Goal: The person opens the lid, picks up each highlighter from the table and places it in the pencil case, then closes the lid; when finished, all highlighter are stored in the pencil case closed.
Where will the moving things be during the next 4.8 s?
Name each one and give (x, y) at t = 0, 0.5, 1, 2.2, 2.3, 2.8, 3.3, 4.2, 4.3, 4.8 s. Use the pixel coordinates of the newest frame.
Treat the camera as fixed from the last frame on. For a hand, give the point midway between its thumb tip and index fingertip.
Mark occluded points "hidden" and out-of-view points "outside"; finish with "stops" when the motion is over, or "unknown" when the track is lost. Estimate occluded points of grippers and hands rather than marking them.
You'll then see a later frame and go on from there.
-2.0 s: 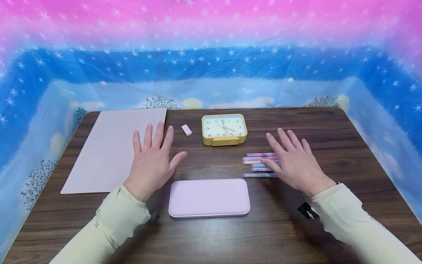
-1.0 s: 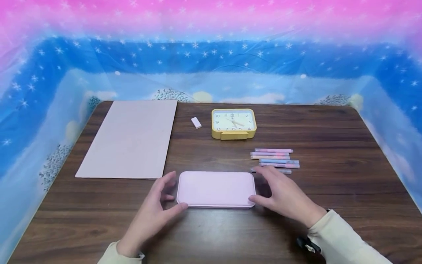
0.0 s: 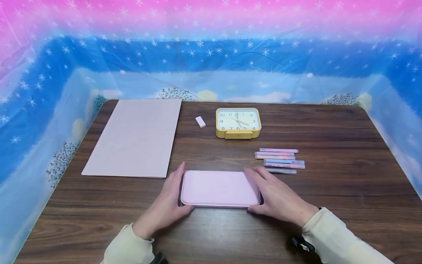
pink pencil case: (220, 188) (220, 188) (221, 189) (221, 189) (221, 188) (222, 186) (222, 181) stops
right hand: (240, 185) (241, 186) (242, 188) (243, 182) (243, 181) (249, 167) (254, 149) (275, 139) (281, 140) (290, 149)

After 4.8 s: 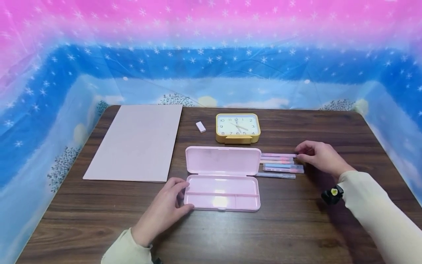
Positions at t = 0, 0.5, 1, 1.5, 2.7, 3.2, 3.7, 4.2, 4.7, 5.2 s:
pink highlighter: (278, 155) (279, 155) (281, 151) (288, 142) (233, 185) (229, 191) stops
right hand: (289, 153) (286, 155) (289, 153) (297, 146) (247, 182) (243, 188) (247, 183) (274, 158) (286, 154) (284, 155)

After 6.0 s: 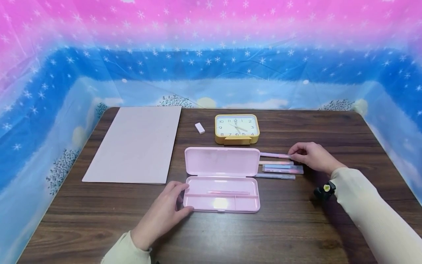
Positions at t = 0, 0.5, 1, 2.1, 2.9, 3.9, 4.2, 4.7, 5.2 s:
lilac highlighter with pink tip: (275, 155) (276, 154) (283, 148) (247, 169) (229, 185) stops
right hand: (282, 155) (285, 154) (294, 150) (262, 166) (244, 181) (262, 169) (282, 158) (293, 160) (286, 160)

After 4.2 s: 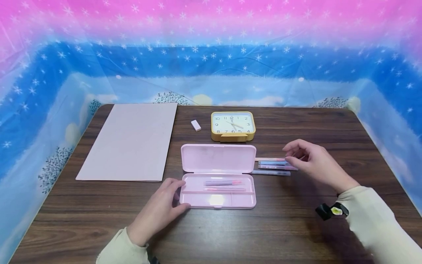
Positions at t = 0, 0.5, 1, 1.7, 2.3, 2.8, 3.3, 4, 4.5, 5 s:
peach highlighter: (271, 159) (271, 159) (271, 159) (271, 157) (271, 154) (273, 146) (257, 153) (231, 175) (225, 182) (224, 183)
right hand: (277, 154) (288, 156) (281, 156) (275, 155) (277, 154) (283, 149) (271, 155) (245, 173) (238, 179) (237, 178)

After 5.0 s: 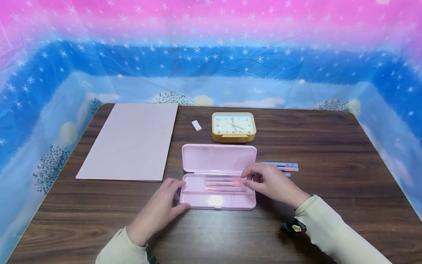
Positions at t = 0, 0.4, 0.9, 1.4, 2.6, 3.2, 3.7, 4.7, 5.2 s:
light blue highlighter: (280, 164) (280, 164) (280, 164) (280, 164) (277, 161) (285, 157) (291, 151) (235, 176) (227, 185)
right hand: (238, 179) (243, 176) (271, 160) (286, 156) (285, 160) (294, 158) (302, 155) (250, 174) (240, 181)

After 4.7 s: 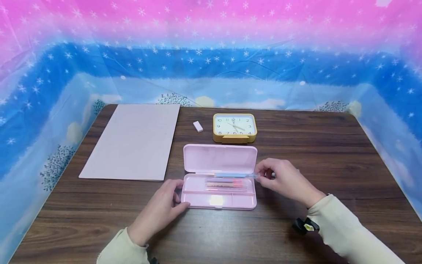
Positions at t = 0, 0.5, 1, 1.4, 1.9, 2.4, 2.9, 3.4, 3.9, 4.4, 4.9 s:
light blue highlighter: (235, 176) (228, 185) stops
purple-pink patterned highlighter: (281, 168) (281, 168) (281, 168) (281, 168) (281, 168) (281, 168) (281, 168) (281, 168) (284, 163) (290, 157) (267, 164)
right hand: (251, 174) (240, 181) (245, 180) (258, 170) (276, 161) (290, 164) (289, 168) (288, 169) (291, 167) (298, 163) (280, 166)

